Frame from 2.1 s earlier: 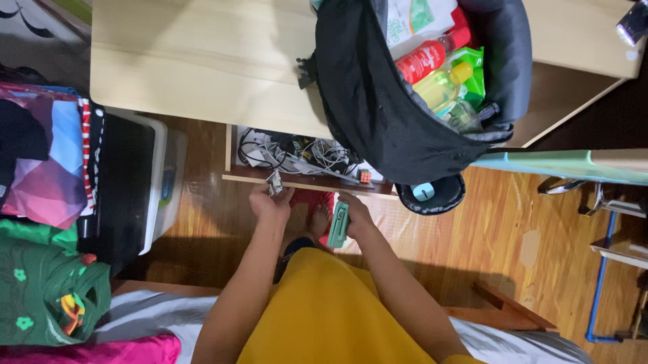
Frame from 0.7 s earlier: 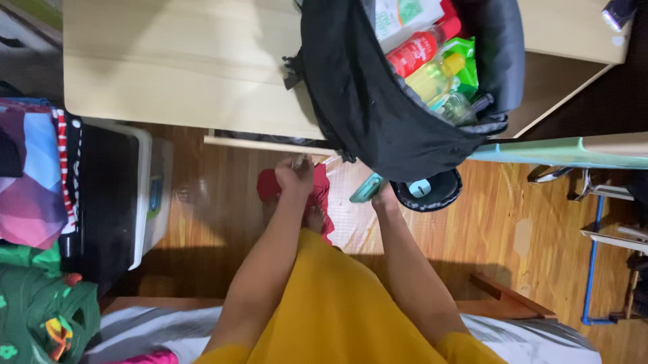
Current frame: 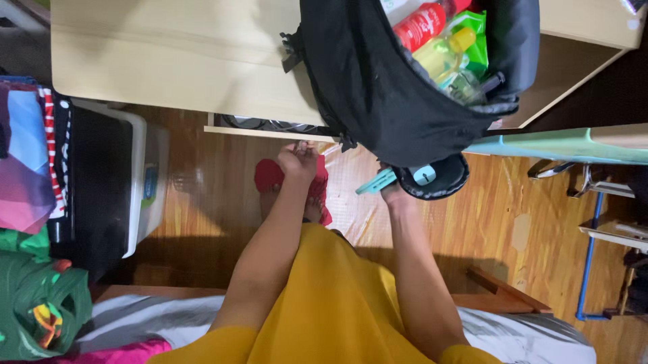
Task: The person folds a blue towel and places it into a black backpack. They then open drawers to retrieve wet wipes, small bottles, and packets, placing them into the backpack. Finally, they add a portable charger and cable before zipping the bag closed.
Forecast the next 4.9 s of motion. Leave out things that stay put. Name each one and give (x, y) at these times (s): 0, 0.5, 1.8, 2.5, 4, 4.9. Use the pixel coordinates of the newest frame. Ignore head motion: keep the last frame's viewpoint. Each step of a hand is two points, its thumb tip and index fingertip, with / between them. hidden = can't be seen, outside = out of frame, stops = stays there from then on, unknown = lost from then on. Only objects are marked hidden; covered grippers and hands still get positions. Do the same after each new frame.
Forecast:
teal portable charger: (377, 182) (383, 179) outside outside stops
silver foil packets: (301, 148) (300, 143) outside outside outside outside
black backpack: (413, 76) (413, 76) (413, 76) (413, 76) outside outside
left hand: (294, 145)/(297, 145) (290, 138)/(298, 132) outside outside outside outside
right hand: (398, 158)/(394, 156) (403, 149)/(404, 150) outside outside outside outside

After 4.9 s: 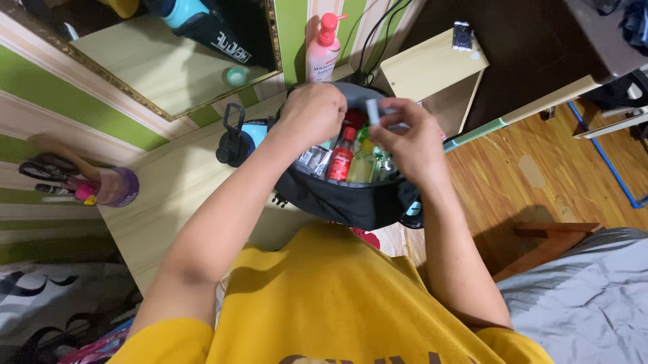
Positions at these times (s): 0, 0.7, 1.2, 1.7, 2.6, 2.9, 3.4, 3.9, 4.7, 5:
black backpack: (349, 162) (347, 158) (358, 155) (368, 147) (364, 128) (370, 132) (358, 134) (370, 133) (424, 160) (430, 167)
left hand: (335, 113)/(337, 113) (291, 158)/(265, 136) (314, 132)/(312, 112) (294, 159)/(297, 144) (326, 41)/outside (286, 26)/(291, 15) (277, 93)/(276, 91) (389, 126)/(391, 120) (466, 122)/(466, 137) (455, 111)/(452, 130)
right hand: (370, 128)/(375, 106) (341, 121)/(351, 131) (410, 111)/(402, 128) (453, 110)/(454, 99) (448, 129)/(464, 129) (456, 129)/(475, 101) (456, 132)/(455, 112) (455, 105)/(451, 109) (478, 121)/(482, 116) (475, 140)/(479, 136)

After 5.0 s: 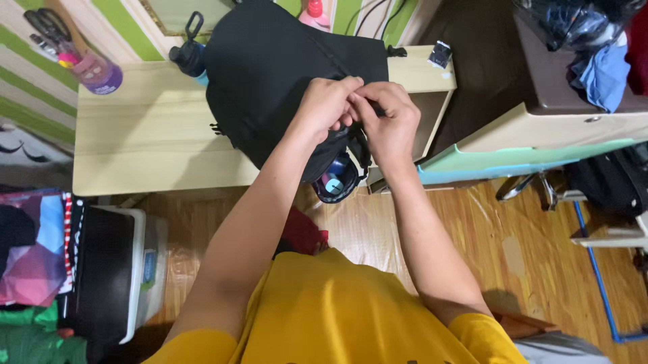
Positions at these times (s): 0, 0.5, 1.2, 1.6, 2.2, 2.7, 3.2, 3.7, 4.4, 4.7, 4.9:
black backpack: (289, 91) (296, 102) (298, 98) (294, 90) (294, 93) (290, 94) (292, 98) (291, 94) (284, 90) (263, 77) (263, 71)
dark blue handheld fan: (335, 168) (335, 168) (335, 168) (335, 168) (335, 168) (335, 168) (347, 159) (362, 148) outside outside outside
left hand: (360, 74)/(361, 99) (343, 196)/(349, 197) (365, 162)/(363, 152) (364, 131)/(362, 127) (374, 135)/(374, 134) (371, 141)/(372, 138) (340, 159)/(342, 147) (349, 155)/(353, 135) outside outside outside
right hand: (358, 97)/(361, 93) (366, 162)/(359, 154) (362, 167)/(361, 164) (361, 166)/(356, 152) (354, 160)/(351, 155) (350, 161)/(347, 155) (356, 156)/(353, 152) (346, 175)/(340, 173) (328, 160)/(358, 145) (281, 102)/(282, 72) (335, 22)/(344, 4)

